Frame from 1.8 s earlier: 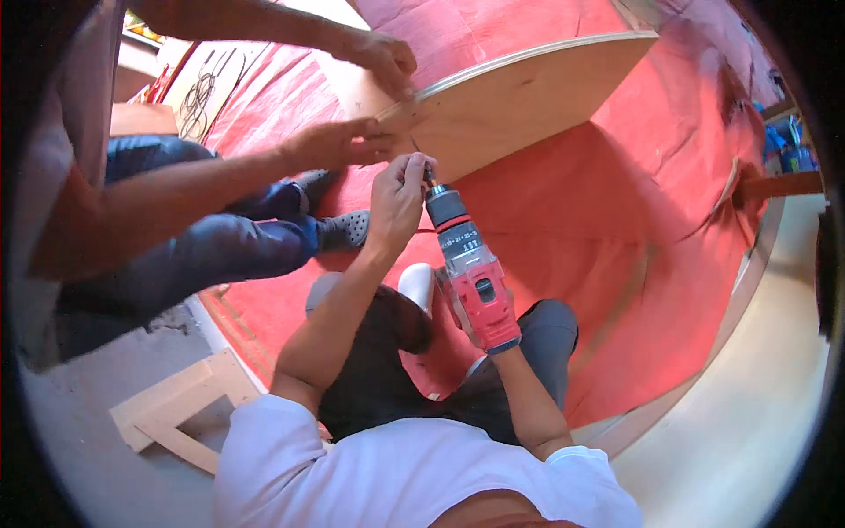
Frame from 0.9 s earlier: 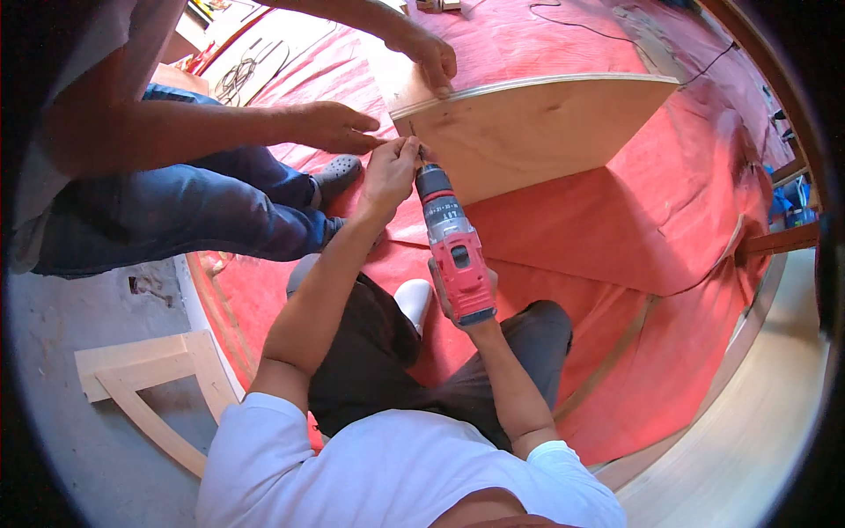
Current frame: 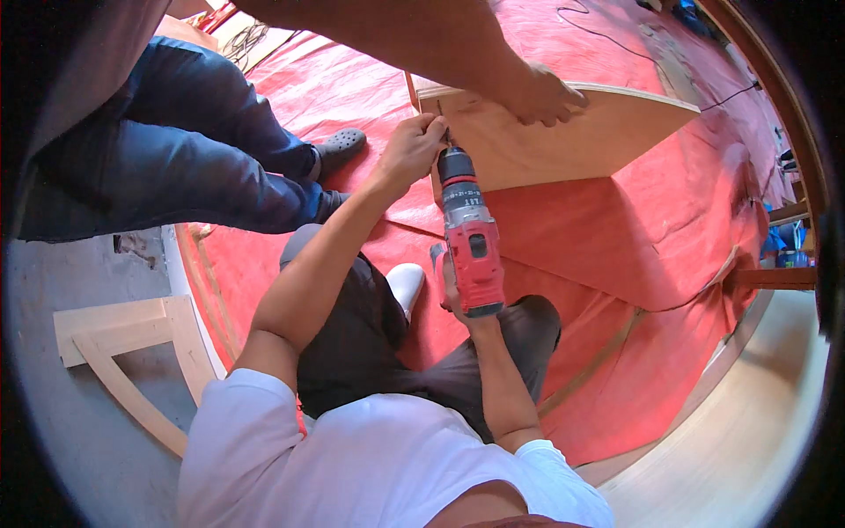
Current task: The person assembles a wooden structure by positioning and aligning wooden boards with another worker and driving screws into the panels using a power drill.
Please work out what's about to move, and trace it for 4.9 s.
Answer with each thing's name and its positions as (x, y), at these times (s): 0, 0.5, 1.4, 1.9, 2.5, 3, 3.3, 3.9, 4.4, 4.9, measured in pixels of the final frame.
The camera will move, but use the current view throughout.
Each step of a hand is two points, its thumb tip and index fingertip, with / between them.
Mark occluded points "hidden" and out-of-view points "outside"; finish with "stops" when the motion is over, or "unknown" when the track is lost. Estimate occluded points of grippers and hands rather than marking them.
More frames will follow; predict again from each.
left hand: (445, 118)/(449, 133) (427, 106)/(412, 88) (425, 85)/(427, 96) (427, 81)/(423, 101) (430, 81)/(424, 102) (429, 81)/(429, 100) (429, 80)/(432, 97) (428, 80)/(421, 102) (427, 80)/(430, 96) (425, 81)/(430, 94)
right hand: (451, 259)/(453, 242) (450, 257)/(461, 238) (453, 255)/(452, 250) (460, 258)/(459, 247) (457, 251)/(464, 233) (459, 254)/(461, 243) (453, 257)/(460, 240) (477, 247)/(466, 243) (449, 251)/(456, 241) (452, 254)/(455, 240)

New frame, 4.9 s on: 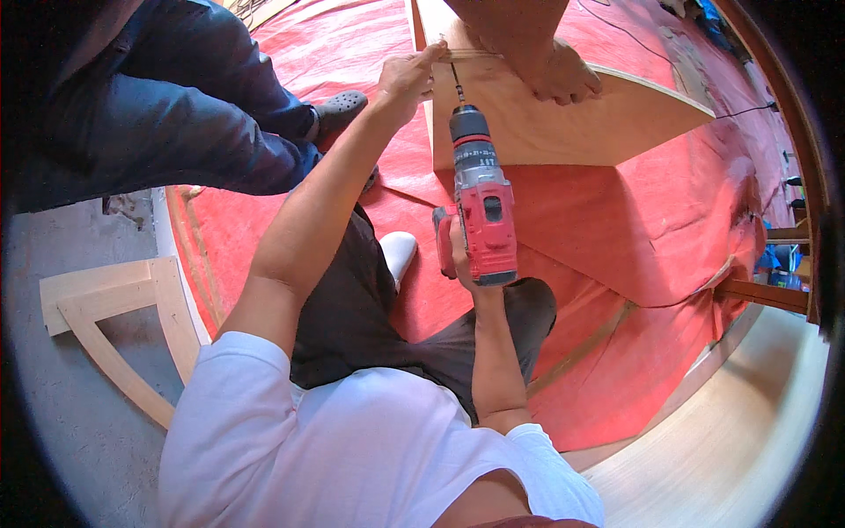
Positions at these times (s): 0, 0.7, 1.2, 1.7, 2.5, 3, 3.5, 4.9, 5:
red cordless drill: (482, 201) (479, 199) (477, 192) (478, 189) (478, 180) (479, 173) (472, 166) (523, 254) (524, 251)
left hand: (443, 47)/(446, 61) (440, 56)/(445, 59) (439, 46)/(445, 59) (439, 47)/(444, 61) (438, 49)/(443, 62) (437, 46)/(436, 66) (437, 49)/(443, 62) (511, 217)/(520, 209) (515, 218)/(527, 207)
right hand: (452, 224)/(457, 211) (454, 224)/(457, 210) (453, 219)/(454, 206) (455, 211)/(455, 202) (456, 204)/(457, 194) (456, 195)/(457, 185) (453, 192)/(456, 181) (496, 265)/(508, 251) (496, 265)/(506, 252)

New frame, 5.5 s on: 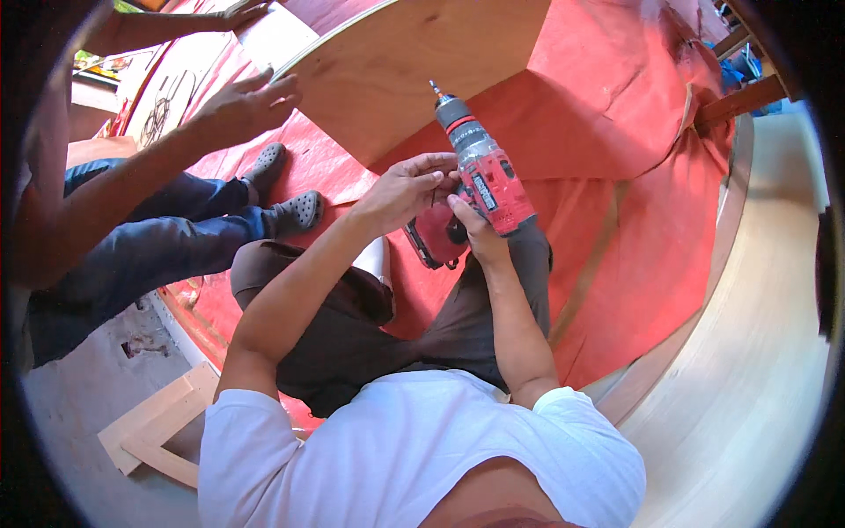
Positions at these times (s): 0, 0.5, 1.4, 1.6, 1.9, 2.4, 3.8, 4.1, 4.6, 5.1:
red cordless drill: (483, 174) (462, 185) (434, 196) (429, 197) (404, 168) (395, 147) stops
black screw: (434, 195) (406, 159) (352, 95) (352, 96) (332, 81) (324, 66) stops
left hand: (441, 172)/(455, 161) (412, 149)/(412, 153) (355, 105)/(369, 102) (354, 106)/(370, 101) (337, 89)/(355, 84) (326, 75)/(346, 71) (325, 77)/(343, 73) (324, 74)/(343, 71) (316, 75)/(336, 71) (298, 80)/(293, 70)
right hand: (452, 201)/(454, 181) (442, 213)/(449, 189) (416, 217)/(423, 202) (418, 216)/(420, 196) (398, 202)/(406, 179) (389, 177)/(393, 163) (389, 179)/(390, 164) (388, 181)/(391, 160) (385, 178)/(389, 164) (381, 182)/(384, 168)

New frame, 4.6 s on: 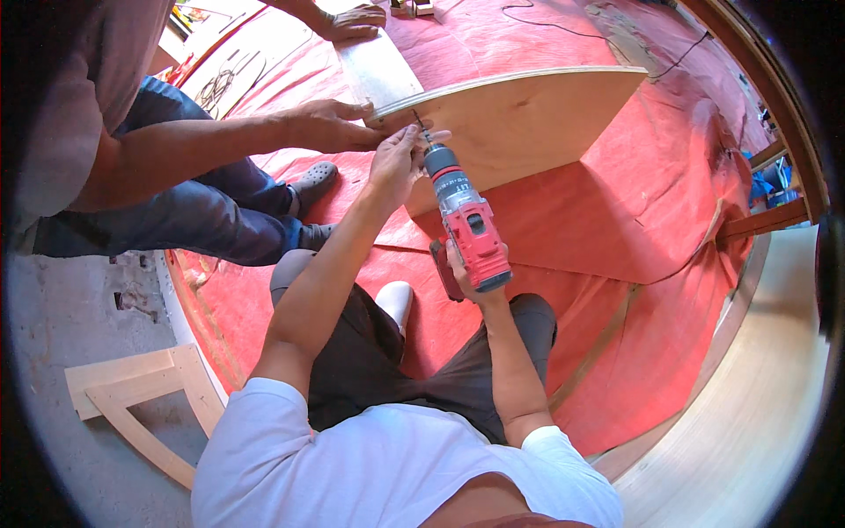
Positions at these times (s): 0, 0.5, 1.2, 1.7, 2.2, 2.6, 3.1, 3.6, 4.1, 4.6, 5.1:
red cordless drill: (467, 220) (463, 219) (463, 220) (464, 217) (464, 216) (463, 212) (460, 213) (459, 202) (444, 203) (483, 275) (505, 281)
left hand: (411, 124)/(429, 127) (396, 123)/(392, 110) (396, 113)/(395, 113) (399, 112)/(397, 113) (395, 116)/(393, 117) (393, 115)/(391, 116) (394, 116)/(392, 118) (396, 118)/(392, 120) (403, 117)/(395, 119) (419, 220)/(428, 222) (426, 231)/(440, 231)
right hand: (449, 246)/(456, 235) (442, 248)/(449, 235) (446, 240)/(449, 235) (444, 238)/(449, 232) (440, 234)/(447, 229) (440, 233)/(448, 226) (444, 232)/(450, 221) (432, 216)/(443, 206) (449, 221)/(454, 210) (464, 297)/(467, 285) (483, 296)/(490, 284)

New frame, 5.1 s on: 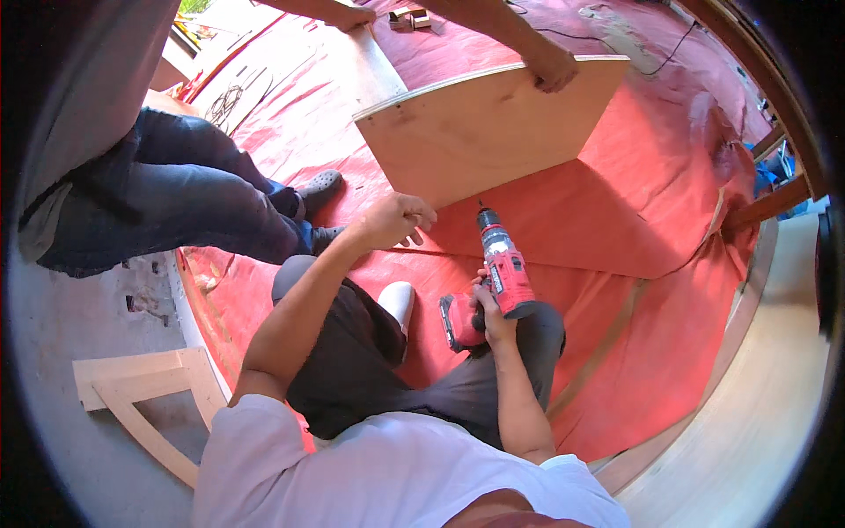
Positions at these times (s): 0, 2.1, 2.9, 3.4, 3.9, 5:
red cordless drill: (499, 272) (501, 276) (609, 265) (707, 198) (698, 199) (697, 201)
plywood assembly with end panel: (486, 129) (486, 129) (486, 129) (486, 129) (452, 124) (452, 136)
left hand: (417, 223)/(431, 223) (436, 228)/(438, 228) (413, 328)/(413, 331) (478, 30)/(470, 42) (487, 52)/(462, 48) (480, 44)/(480, 38)
right hand: (478, 288)/(484, 276) (479, 288)/(488, 279) (570, 272)/(585, 264) (690, 198)/(687, 200) (690, 199)/(691, 210) (693, 209)/(696, 215)

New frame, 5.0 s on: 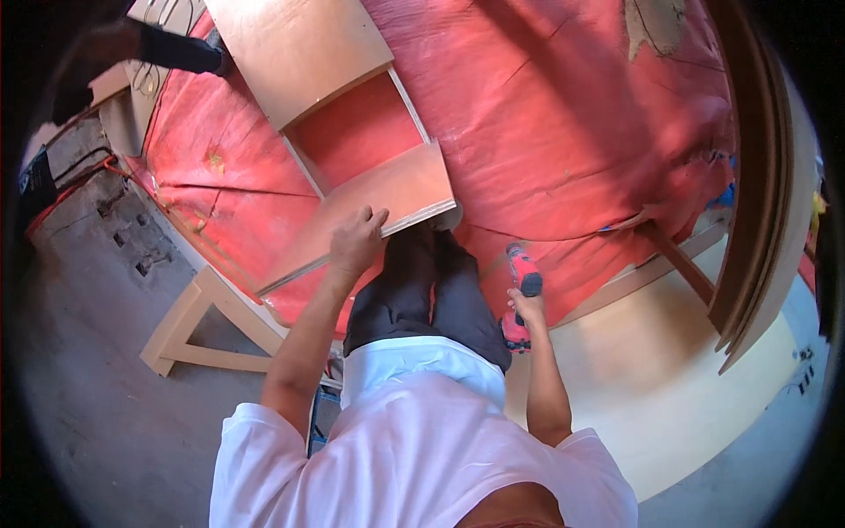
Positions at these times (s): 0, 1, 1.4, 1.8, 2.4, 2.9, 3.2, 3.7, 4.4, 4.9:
red cordless drill: (522, 282) (502, 256) (513, 250) (522, 248) (553, 258) (555, 237) (557, 216) (538, 155) (520, 129) (544, 81)
plywood assembly with end panel: (370, 209) (350, 215) (346, 221) (358, 217) (373, 215) (358, 208) (353, 212) stops
left hand: (380, 227)/(382, 216) (382, 230)/(382, 228) (382, 232)/(382, 229) (384, 234)/(382, 226) (378, 234)/(372, 219) (370, 228)/(373, 221) (380, 231)/(381, 223) (399, 227)/(397, 217) (395, 237)/(394, 230) (470, 191)/(467, 186)
right hand: (510, 290)/(512, 291) (490, 269)/(501, 255) (503, 264)/(514, 254) (516, 259)/(524, 248) (547, 266)/(554, 255) (553, 249)/(559, 243) (553, 230)/(559, 223) (539, 179)/(546, 162) (531, 143)/(526, 129) (549, 97)/(551, 89)

